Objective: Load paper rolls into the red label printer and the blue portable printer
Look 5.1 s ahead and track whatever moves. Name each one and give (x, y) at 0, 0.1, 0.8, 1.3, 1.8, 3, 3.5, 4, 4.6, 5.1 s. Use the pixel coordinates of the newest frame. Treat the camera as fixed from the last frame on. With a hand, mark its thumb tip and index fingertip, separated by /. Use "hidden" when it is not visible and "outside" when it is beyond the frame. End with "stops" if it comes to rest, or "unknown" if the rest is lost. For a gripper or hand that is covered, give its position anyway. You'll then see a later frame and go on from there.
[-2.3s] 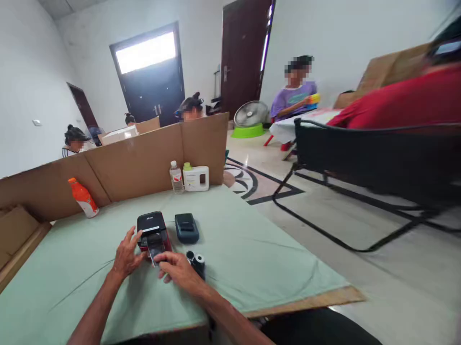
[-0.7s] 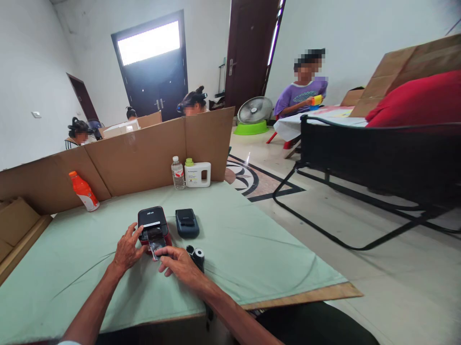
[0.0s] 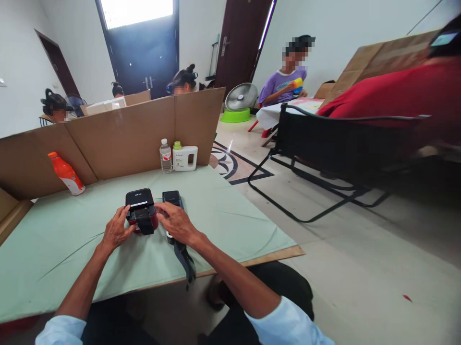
red and black label printer: (141, 210) (141, 209) (142, 208) (142, 209) (142, 210) (89, 221) (98, 222) (99, 216) stops
right hand: (157, 215)/(151, 208) (153, 214)/(148, 202) (149, 220)/(149, 210) (151, 223)/(149, 205) (147, 228)/(146, 206) (83, 231)/(84, 220) unknown

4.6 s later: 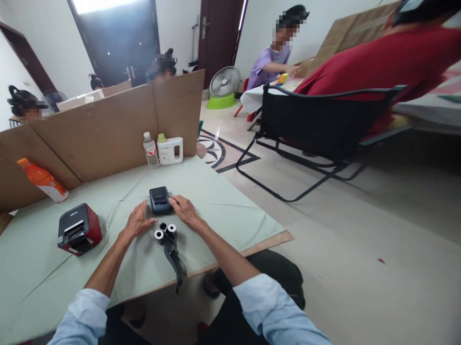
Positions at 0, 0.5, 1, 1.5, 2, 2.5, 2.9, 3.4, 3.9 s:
blue portable printer: (160, 200) (160, 200) (161, 200) (160, 200) (133, 210) (134, 215) stops
left hand: (156, 219)/(148, 201) (161, 215)/(153, 197) (161, 215)/(152, 197) (160, 215)/(151, 197) (136, 225)/(124, 208) (130, 225)/(124, 207) (131, 219)/(125, 203) (132, 224)/(126, 209) (134, 222)/(128, 209)
right hand: (170, 199)/(167, 201) (169, 204)/(166, 202) (166, 210)/(166, 202) (164, 211)/(164, 200) (144, 215)/(138, 213) (146, 216)/(143, 212) (146, 222)/(143, 213) (147, 225)/(142, 213) (147, 228)/(143, 213)

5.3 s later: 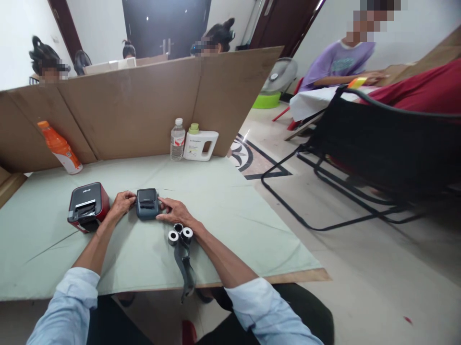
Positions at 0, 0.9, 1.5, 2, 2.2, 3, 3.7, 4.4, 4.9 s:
left hand: (136, 198)/(138, 198) (136, 200)/(139, 190) (137, 201)/(139, 189) (137, 203)/(140, 190) (136, 203)/(139, 190) (140, 198)/(140, 186) (135, 182)/(136, 185) (142, 193)/(146, 192) (142, 191)/(143, 196)
right hand: (156, 218)/(154, 199) (156, 218)/(154, 199) (156, 217)/(154, 199) (155, 218)/(154, 200) (155, 218)/(154, 200) (155, 218)/(154, 200) (155, 217)/(154, 200) (157, 215)/(156, 199) (155, 200)/(151, 188)

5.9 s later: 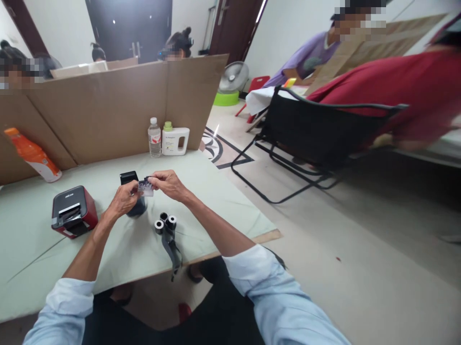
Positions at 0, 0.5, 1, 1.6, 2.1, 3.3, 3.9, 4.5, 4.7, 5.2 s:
paper roll with printed end: (145, 186) (181, 204) (187, 216) (178, 217) (159, 226) stops
paper roll with dark tail: (159, 226) (159, 226) (159, 225) (159, 224) (137, 229) hidden (129, 233) stops
paper roll with dark tail: (171, 222) (171, 222) (171, 222) (171, 222) (151, 230) stops
black paper roll: (164, 218) (164, 218) (164, 217) (163, 215) (145, 222) (145, 223) (138, 223) (136, 189) (135, 190) (133, 196)
left hand: (141, 193)/(139, 194) (173, 206)/(177, 206) (181, 217)/(193, 215) (159, 231)/(167, 214) (140, 233)/(149, 220) (139, 230)/(151, 215) (130, 222)/(140, 215) (126, 189)/(131, 181) (124, 188)/(129, 181) (125, 194)/(130, 189)
right hand: (147, 180)/(149, 186) (193, 202)/(192, 206) (196, 220)/(190, 215) (177, 223)/(172, 213) (156, 230)/(153, 223) (157, 231)/(153, 221) (158, 229)/(155, 220) (138, 193)/(140, 177) (137, 191)/(135, 186) (136, 201)/(136, 200)

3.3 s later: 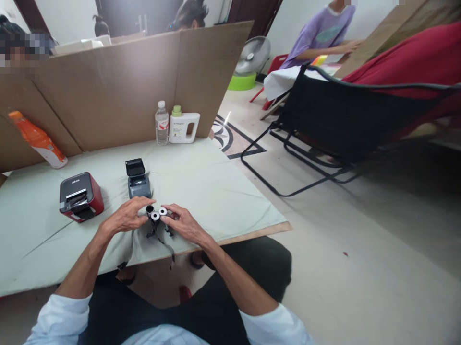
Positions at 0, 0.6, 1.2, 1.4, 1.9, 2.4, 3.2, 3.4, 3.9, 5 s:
black paper roll: (149, 210) (142, 210) (141, 176) (139, 178) (137, 184) stops
left hand: (143, 217)/(155, 203) (135, 208)/(144, 202) (130, 176)/(136, 167) (129, 175)/(134, 169) (129, 182)/(134, 176) (128, 182)/(133, 176) (129, 183)/(133, 178) (132, 182)/(135, 178) (134, 183)/(132, 176) (130, 173)/(124, 162)
right hand: (161, 218)/(158, 208) (163, 216)/(159, 207) (143, 180)/(145, 164) (141, 178)/(140, 173) (140, 189)/(140, 187) (140, 189)/(139, 187) (141, 187)/(138, 185) (140, 188)/(138, 187) (142, 200)/(136, 190) (142, 197)/(139, 196)

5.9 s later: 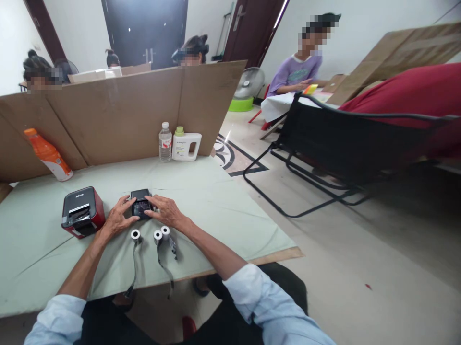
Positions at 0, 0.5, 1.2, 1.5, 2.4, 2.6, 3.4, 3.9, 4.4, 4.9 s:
red and black label printer: (82, 212) (82, 212) (82, 212) (82, 212) (82, 212) (82, 212) (82, 212) (83, 213) (132, 198) (136, 200)
blue portable printer: (141, 204) (141, 204) (142, 204) (142, 203) (173, 195) (175, 195) (171, 196) stops
left hand: (137, 218)/(136, 199) (139, 218)/(137, 200) (137, 221)/(136, 198) (135, 219)/(137, 197) (166, 210)/(170, 188) (158, 206)/(163, 192) (68, 220)/(57, 214) (81, 219)/(78, 213) (133, 206)/(128, 194) (125, 236)/(135, 224)
right hand: (145, 212)/(143, 198) (146, 213)/(145, 199) (147, 220)/(148, 199) (148, 218)/(148, 201) (179, 208)/(180, 192) (180, 208)/(182, 191) (156, 199)/(157, 184) (84, 227)/(85, 216) (139, 209)/(136, 201) (153, 215)/(151, 207)

